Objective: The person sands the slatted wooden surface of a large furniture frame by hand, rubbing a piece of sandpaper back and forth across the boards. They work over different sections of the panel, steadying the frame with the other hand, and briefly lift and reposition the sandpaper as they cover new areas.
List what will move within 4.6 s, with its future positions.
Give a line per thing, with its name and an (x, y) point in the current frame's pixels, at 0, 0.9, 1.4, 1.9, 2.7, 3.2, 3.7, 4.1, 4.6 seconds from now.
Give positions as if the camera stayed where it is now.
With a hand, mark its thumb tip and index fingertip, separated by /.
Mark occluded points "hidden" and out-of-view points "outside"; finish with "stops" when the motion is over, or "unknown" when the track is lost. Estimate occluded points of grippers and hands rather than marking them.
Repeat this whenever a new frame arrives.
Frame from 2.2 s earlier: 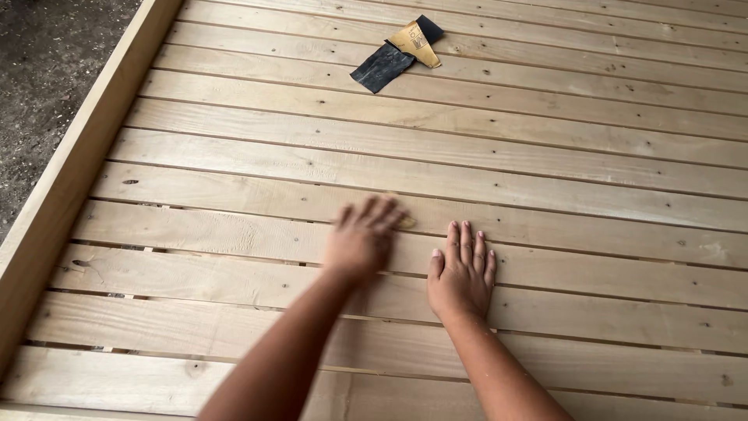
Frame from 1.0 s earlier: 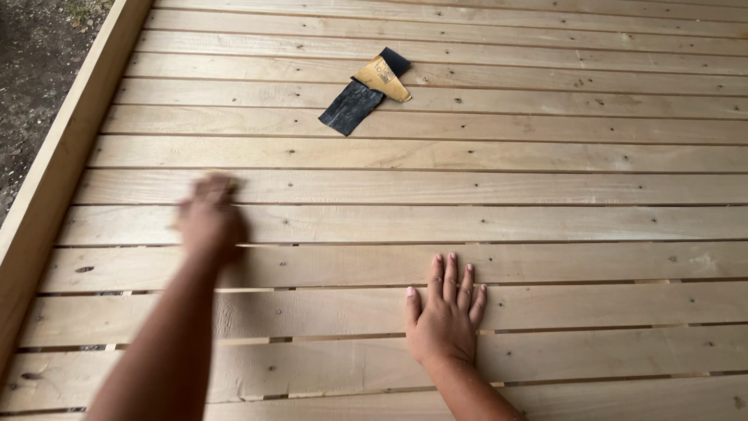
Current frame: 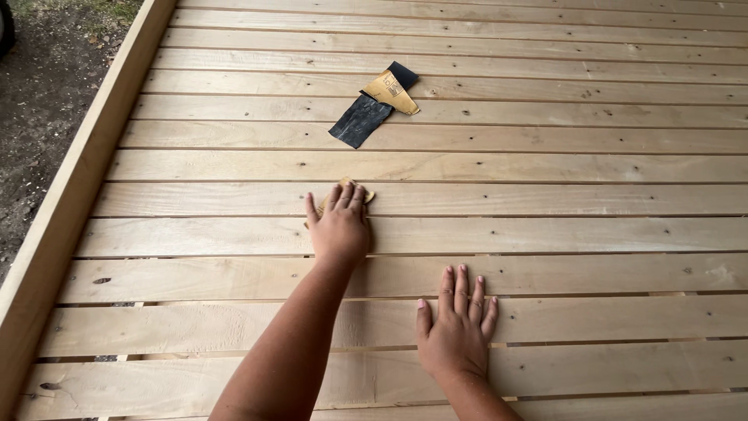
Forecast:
folded tan sandpaper piece: (345, 198) (319, 203) (210, 199) (407, 203) (304, 252) (243, 267) (570, 276) (281, 256) (560, 212)
left hand: (347, 208)/(351, 187) (342, 208)/(343, 181) (243, 201)/(246, 185) (411, 214)/(424, 194) (313, 262)/(325, 237) (269, 260)/(266, 233) (588, 303)/(599, 275) (318, 243)/(297, 217) (583, 233)/(576, 204)
right hand: (424, 302)/(453, 267) (422, 303)/(452, 267) (423, 304)/(452, 269) (425, 304)/(455, 268) (436, 293)/(457, 259) (439, 293)/(449, 264) (602, 312)/(610, 288) (594, 282)/(628, 259) (596, 291)/(634, 266)

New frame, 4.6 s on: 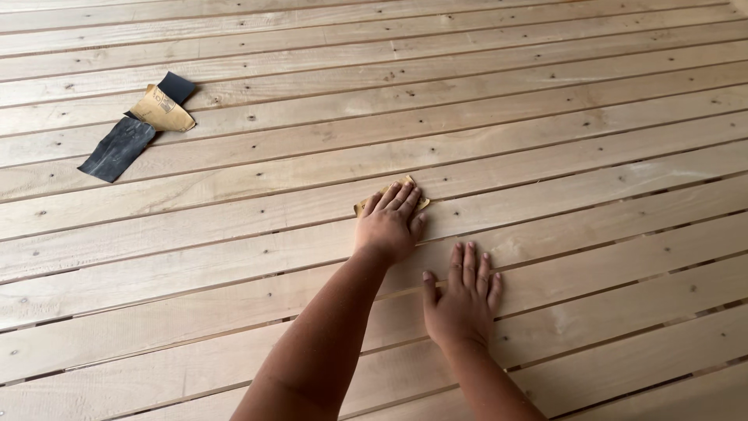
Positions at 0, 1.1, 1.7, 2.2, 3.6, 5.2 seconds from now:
folded tan sandpaper piece: (392, 200) (414, 190) (226, 233) (450, 211) (518, 163) (540, 221)
left hand: (413, 218)/(407, 188) (432, 210)/(430, 179) (269, 235)/(245, 202) (428, 215)/(422, 186) (340, 247)/(314, 222) (245, 307)/(228, 277)
right hand: (429, 275)/(462, 242) (421, 282)/(458, 249) (432, 271)/(460, 242) (459, 220)/(468, 195) (494, 170)/(500, 142) (521, 240)/(523, 208)

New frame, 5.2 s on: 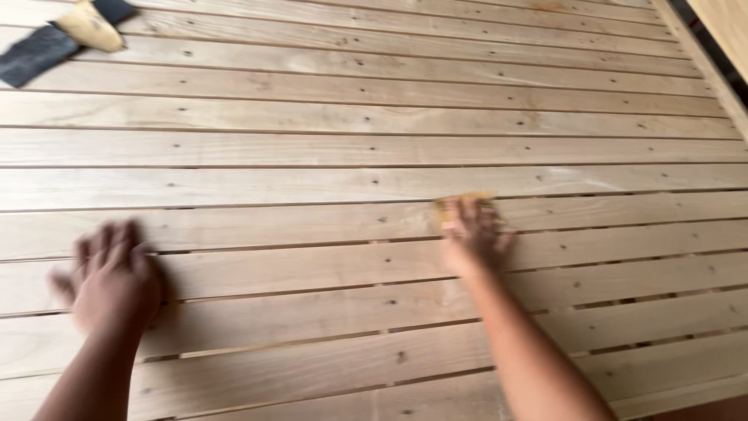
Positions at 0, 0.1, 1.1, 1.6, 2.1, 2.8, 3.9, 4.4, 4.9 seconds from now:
folded tan sandpaper piece: (464, 212) (354, 209) (440, 208) (560, 191) (515, 181) (504, 188) (514, 198) (499, 201) (459, 212)
left hand: (152, 245)/(140, 213) (114, 263)/(89, 239) unknown
right hand: (444, 226)/(452, 198) (345, 230)/(339, 203) (430, 227)/(426, 201) (543, 196)/(549, 178) (505, 194)/(500, 172) (495, 207)/(489, 181) (498, 215)/(502, 186) (482, 217)/(501, 178) (457, 230)/(453, 205)

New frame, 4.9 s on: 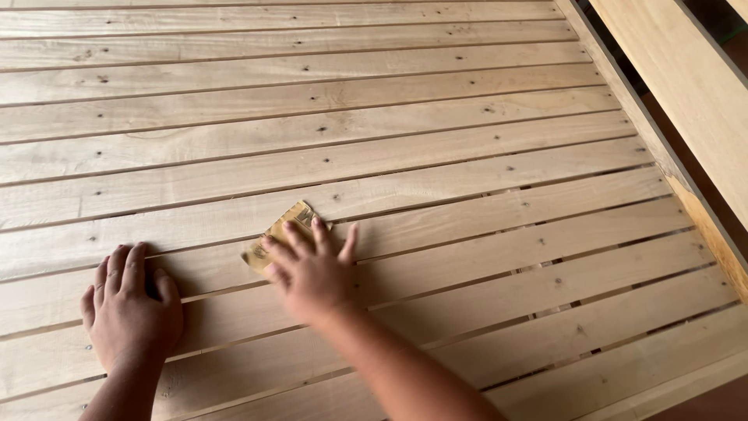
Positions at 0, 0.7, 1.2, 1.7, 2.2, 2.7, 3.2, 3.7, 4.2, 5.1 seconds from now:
folded tan sandpaper piece: (284, 240) (245, 236) (443, 227) (210, 306) (423, 247) (480, 219) (550, 189) (423, 217) (514, 182) (347, 174)
left hand: (157, 271)/(139, 242) (133, 270)/(111, 246) (131, 269)/(113, 245) (130, 265)/(126, 237) (376, 226)/(357, 200) (347, 233)/(324, 210) (312, 251)/(284, 227) (310, 252)/(282, 228) (303, 249)/(278, 233) (334, 239)/(300, 209)
right hand: (277, 263)/(279, 230) (245, 270)/(236, 243) (411, 239)/(421, 212) (205, 345)/(200, 316) (430, 271)/(427, 245) (467, 246)/(464, 220) (519, 196)/(525, 172) (424, 234)/(426, 201) (495, 207)/(502, 177) (341, 187)/(329, 163)

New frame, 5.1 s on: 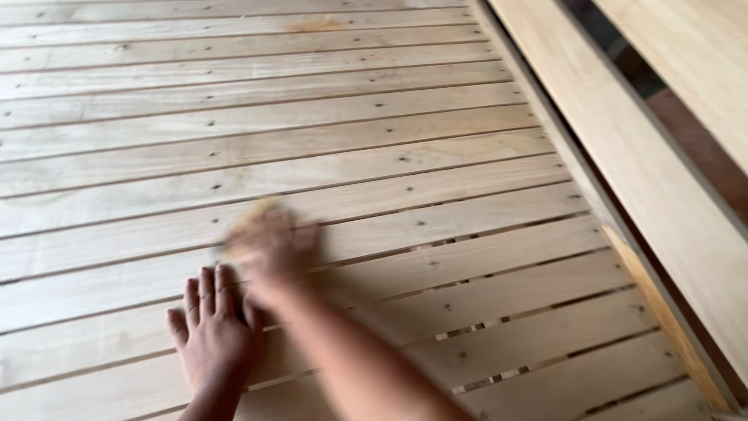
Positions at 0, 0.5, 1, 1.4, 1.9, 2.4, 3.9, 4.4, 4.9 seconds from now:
folded tan sandpaper piece: (254, 230) (458, 186) (318, 204) (523, 169) (517, 170) (426, 194) (520, 191) (521, 208) (472, 258)
left hand: (248, 297)/(212, 265) (244, 294)/(209, 265) (269, 274)/(225, 255) (384, 249)/(361, 217) (378, 248)/(355, 217) (379, 250)/(355, 217) (381, 246)/(360, 216) (370, 246)/(356, 219) (360, 269)/(346, 240)
right hand: (244, 245)/(233, 220) (436, 191)/(446, 175) (316, 216)/(309, 188) (497, 168)/(509, 150) (493, 168)/(503, 165) (407, 209)/(408, 194) (500, 194)/(516, 170) (501, 210)/(517, 185) (466, 271)/(479, 237)

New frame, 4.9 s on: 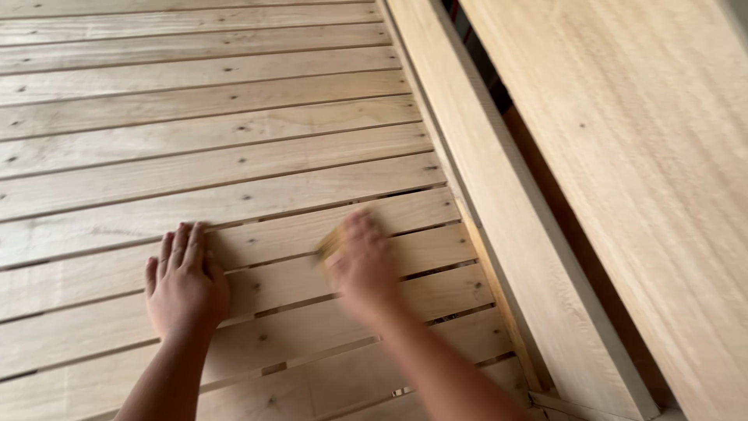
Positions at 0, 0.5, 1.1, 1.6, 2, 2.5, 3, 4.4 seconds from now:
folded tan sandpaper piece: (345, 237) (411, 214) (427, 289) (317, 288) (443, 262) (322, 311) (234, 344) outside
left hand: (205, 252)/(195, 221) (201, 253)/(191, 221) (205, 250)/(192, 217) (210, 250)/(197, 217) (215, 246)/(201, 216) (208, 244)/(185, 211) (231, 322)/(244, 278) outside/(139, 394)
right hand: (336, 252)/(354, 216) (398, 226)/(418, 194) (395, 299)/(433, 271) (295, 313)/(330, 270) (413, 265)/(450, 242) (302, 332)/(332, 285) (222, 370)/(252, 324) (427, 326)/(438, 290)

